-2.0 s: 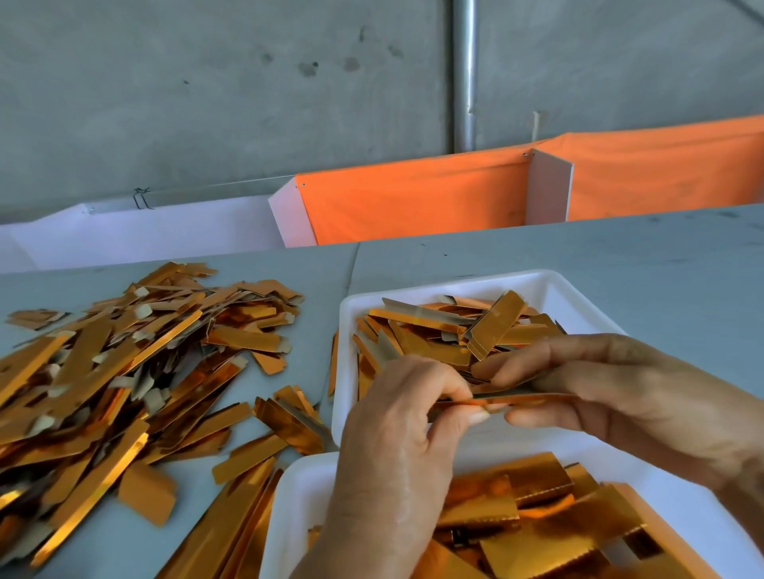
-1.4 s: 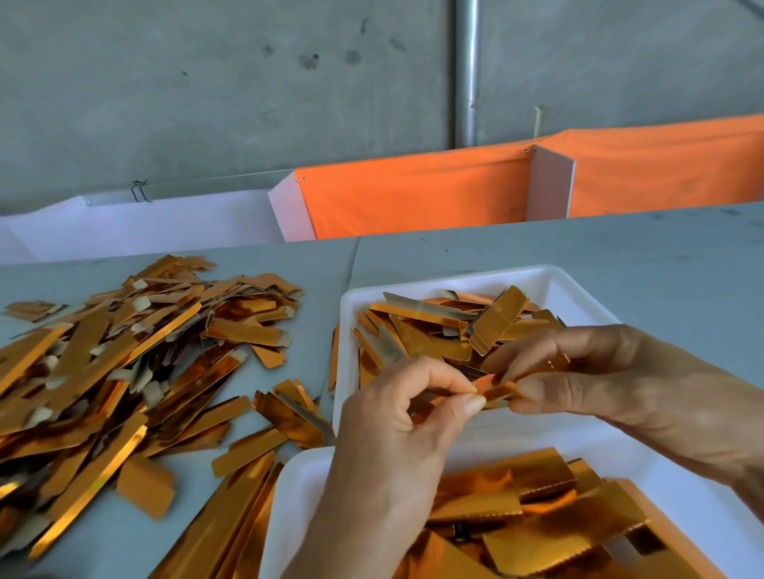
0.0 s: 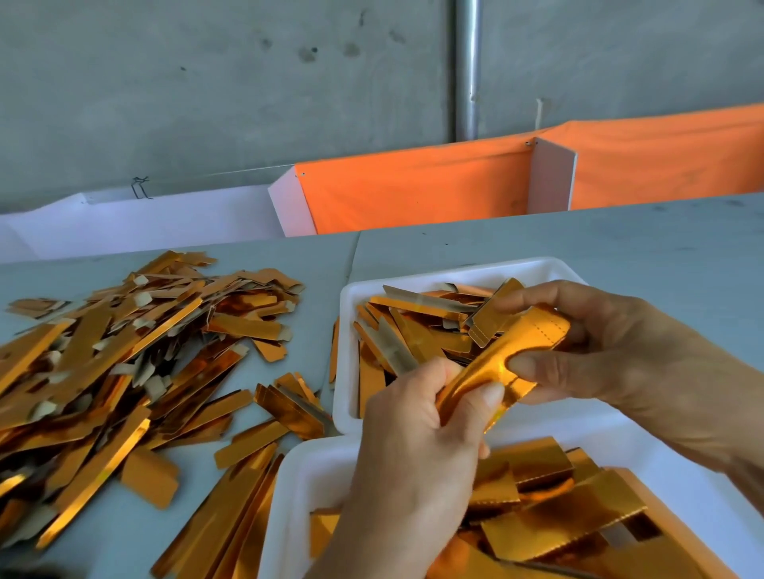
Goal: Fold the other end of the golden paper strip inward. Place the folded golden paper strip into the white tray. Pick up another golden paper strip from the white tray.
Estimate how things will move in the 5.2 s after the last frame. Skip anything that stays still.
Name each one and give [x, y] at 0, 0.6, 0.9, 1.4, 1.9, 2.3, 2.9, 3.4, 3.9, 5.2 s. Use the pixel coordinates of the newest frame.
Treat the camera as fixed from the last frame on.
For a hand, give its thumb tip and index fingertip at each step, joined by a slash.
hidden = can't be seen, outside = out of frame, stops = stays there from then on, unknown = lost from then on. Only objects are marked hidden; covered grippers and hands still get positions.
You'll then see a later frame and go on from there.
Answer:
golden paper strip: [501, 368] [496, 365] [481, 350] [486, 380] [372, 307] [199, 434] stops
golden paper strip: hidden hidden hidden hidden hidden hidden [501, 365] [521, 310] [464, 352] [483, 367]
left hand: [502, 371]/[497, 397] [487, 345]/[450, 315] [501, 367]/[491, 357] [471, 359]/[487, 339] [370, 341]/[360, 329] [463, 469]/[469, 407] [463, 396]/[475, 369] [454, 358]/[462, 322] [521, 379]/[490, 305] [491, 423]/[477, 351]
right hand: [520, 380]/[490, 318] [512, 346]/[492, 303] [538, 301]/[500, 334] [534, 297]/[498, 347] [525, 315]/[505, 335] [542, 351]/[539, 351] [509, 369]/[516, 367] [540, 293]/[545, 308] [483, 350]/[468, 374] [504, 375]/[503, 368]

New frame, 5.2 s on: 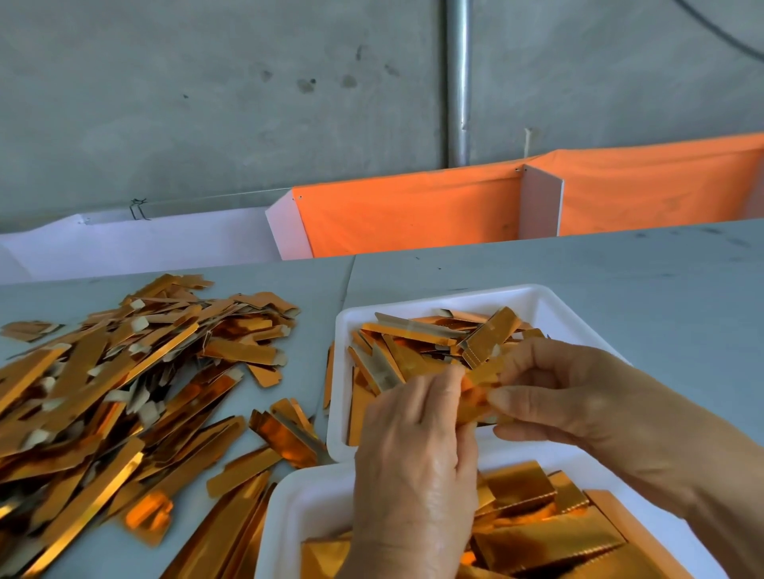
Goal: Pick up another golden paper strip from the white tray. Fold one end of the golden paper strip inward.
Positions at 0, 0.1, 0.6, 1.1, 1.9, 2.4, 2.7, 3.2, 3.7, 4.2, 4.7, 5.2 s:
golden paper strip: [472, 396] [471, 398] [480, 399] [475, 397] [486, 435] [482, 419] [471, 401] [474, 407] [463, 408] stops
left hand: [481, 451]/[467, 380] [486, 444]/[466, 377] [492, 453]/[472, 381] [501, 422]/[480, 404] [489, 439]/[487, 406] [550, 458]/[500, 354] [501, 422]/[502, 374] [499, 433]/[505, 372] [493, 423]/[495, 375] [497, 433]/[503, 380] [496, 432]/[504, 381] [491, 430]/[500, 387]
right hand: [490, 406]/[489, 398] [489, 403]/[495, 399] [487, 408]/[471, 412] [485, 404]/[468, 404] [507, 397]/[502, 398] [484, 385]/[491, 391] [528, 352]/[496, 366] [533, 379]/[514, 380] [514, 380]/[505, 377] [518, 414]/[517, 397] [524, 413]/[501, 384] [513, 405]/[506, 393]

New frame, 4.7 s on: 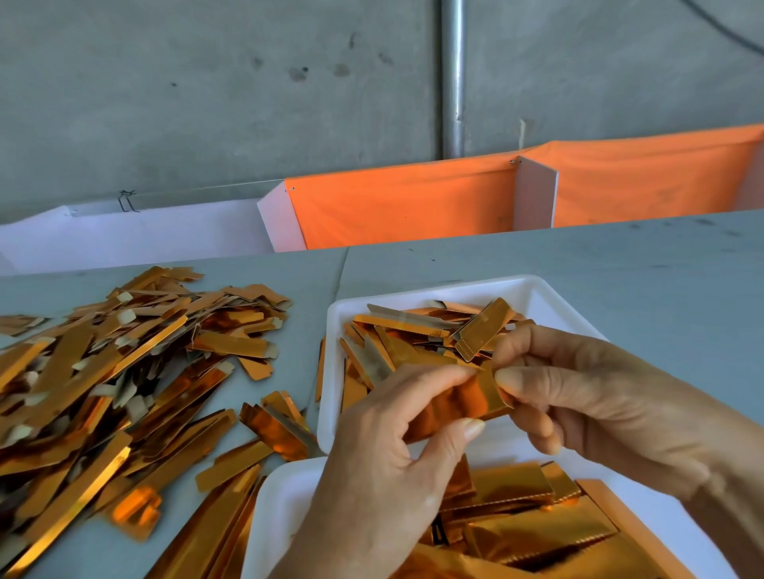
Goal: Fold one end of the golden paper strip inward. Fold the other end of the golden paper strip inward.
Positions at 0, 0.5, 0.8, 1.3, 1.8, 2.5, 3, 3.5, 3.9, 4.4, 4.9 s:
golden paper strip: [456, 404] [457, 404] [456, 403] [462, 405] [460, 403] [435, 363] [475, 412] [466, 393] [463, 397] [464, 402] [469, 409]
left hand: [488, 422]/[497, 371] [483, 421]/[493, 377] [484, 421]/[490, 373] [479, 421]/[485, 361] [484, 413]/[495, 365] [466, 390]/[444, 326] [520, 420]/[499, 343] [495, 411]/[492, 352] [494, 425]/[500, 359] [494, 427]/[504, 364] [493, 435]/[508, 374]
right hand: [516, 402]/[493, 374] [506, 396]/[499, 383] [512, 391]/[502, 380] [500, 394]/[496, 389] [494, 366]/[476, 380] [430, 456]/[448, 405] [501, 367]/[485, 377] [509, 373]/[498, 366] [515, 385]/[496, 374] [541, 368]/[494, 376] [510, 402]/[502, 384]

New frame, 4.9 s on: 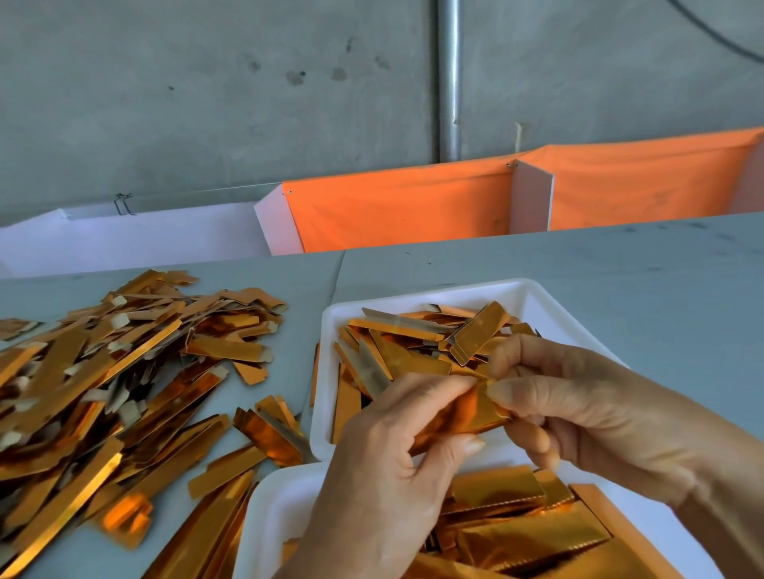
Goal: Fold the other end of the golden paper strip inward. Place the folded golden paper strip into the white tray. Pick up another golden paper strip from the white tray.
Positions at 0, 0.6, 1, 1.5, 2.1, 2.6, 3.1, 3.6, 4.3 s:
golden paper strip: [460, 414] [459, 412] [470, 407] [478, 410] [474, 409] [455, 410] [459, 429] [491, 510] [470, 499]
golden paper strip: hidden hidden hidden hidden hidden hidden hidden [479, 386] [489, 320]
left hand: [484, 440]/[498, 379] [488, 437]/[490, 358] [472, 428]/[485, 368] [476, 425]/[486, 367] [475, 429]/[480, 395] [476, 421]/[482, 385] [498, 439]/[484, 395] [557, 507]/[558, 455] [476, 426]/[497, 400]
right hand: [500, 408]/[493, 389] [494, 399]/[488, 391] [495, 384]/[493, 387] [497, 399]/[474, 381] [481, 405]/[485, 391] [499, 390]/[474, 387] [509, 340]/[509, 358] [493, 397]/[513, 404] [536, 319]/[525, 337]

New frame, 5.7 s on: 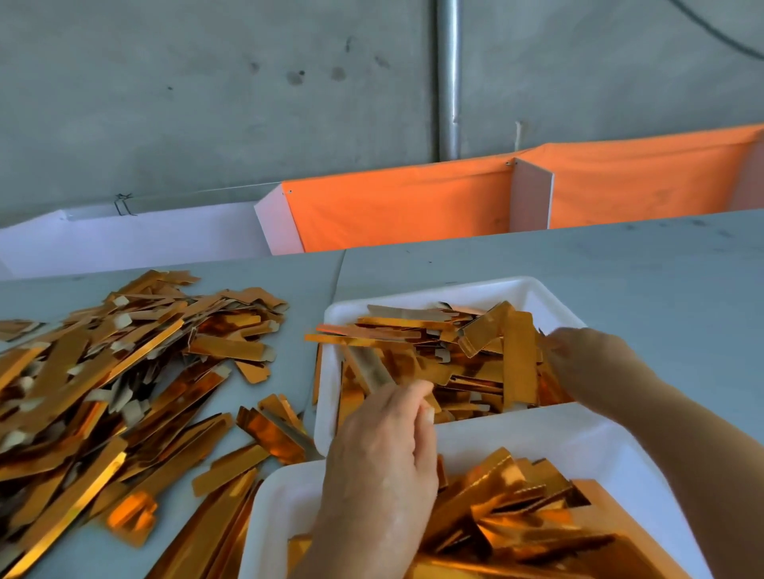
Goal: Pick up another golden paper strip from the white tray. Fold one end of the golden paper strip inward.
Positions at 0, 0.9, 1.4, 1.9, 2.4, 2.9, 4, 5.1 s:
golden paper strip: hidden [526, 363] [483, 335] [448, 379] [452, 388] [445, 383] [452, 376] [463, 386]
left hand: [439, 394]/[449, 359] [442, 398]/[456, 363] [454, 392]/[464, 363] [469, 373]/[481, 370] [463, 391]/[478, 385] [475, 411]/[464, 356] [459, 402]/[464, 355] [483, 417]/[487, 397]
right hand: [544, 348]/[540, 353] [533, 344]/[526, 334] [506, 367]/[499, 348] [488, 435]/[477, 412] [455, 416]/[468, 361] [451, 418]/[458, 389] [467, 401]/[462, 383] [469, 352]/[474, 382]

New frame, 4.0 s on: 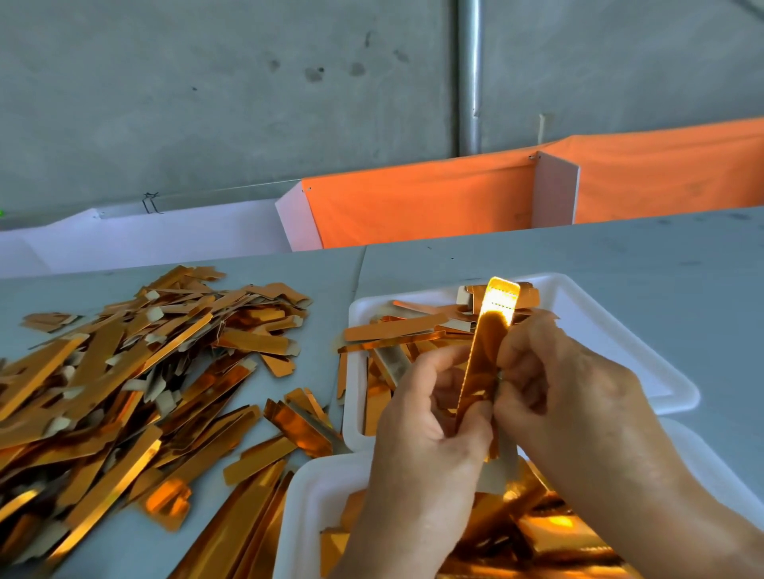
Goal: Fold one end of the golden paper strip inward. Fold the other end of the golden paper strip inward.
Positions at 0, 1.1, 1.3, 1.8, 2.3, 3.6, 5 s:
golden paper strip: [485, 372] [498, 383] [502, 374] [493, 348] [504, 354] [524, 373] [508, 380]
left hand: [492, 399]/[498, 351] [519, 415]/[524, 395] [514, 404]/[505, 360] [501, 395]/[480, 317] [486, 387]/[491, 331] [501, 387]/[518, 345] [541, 415]/[516, 339]
right hand: [499, 398]/[495, 380] [505, 348]/[508, 379] [514, 336]/[524, 368] [517, 355]/[522, 322] [534, 373]/[540, 360] [597, 361]/[531, 346] [585, 376]/[533, 357]

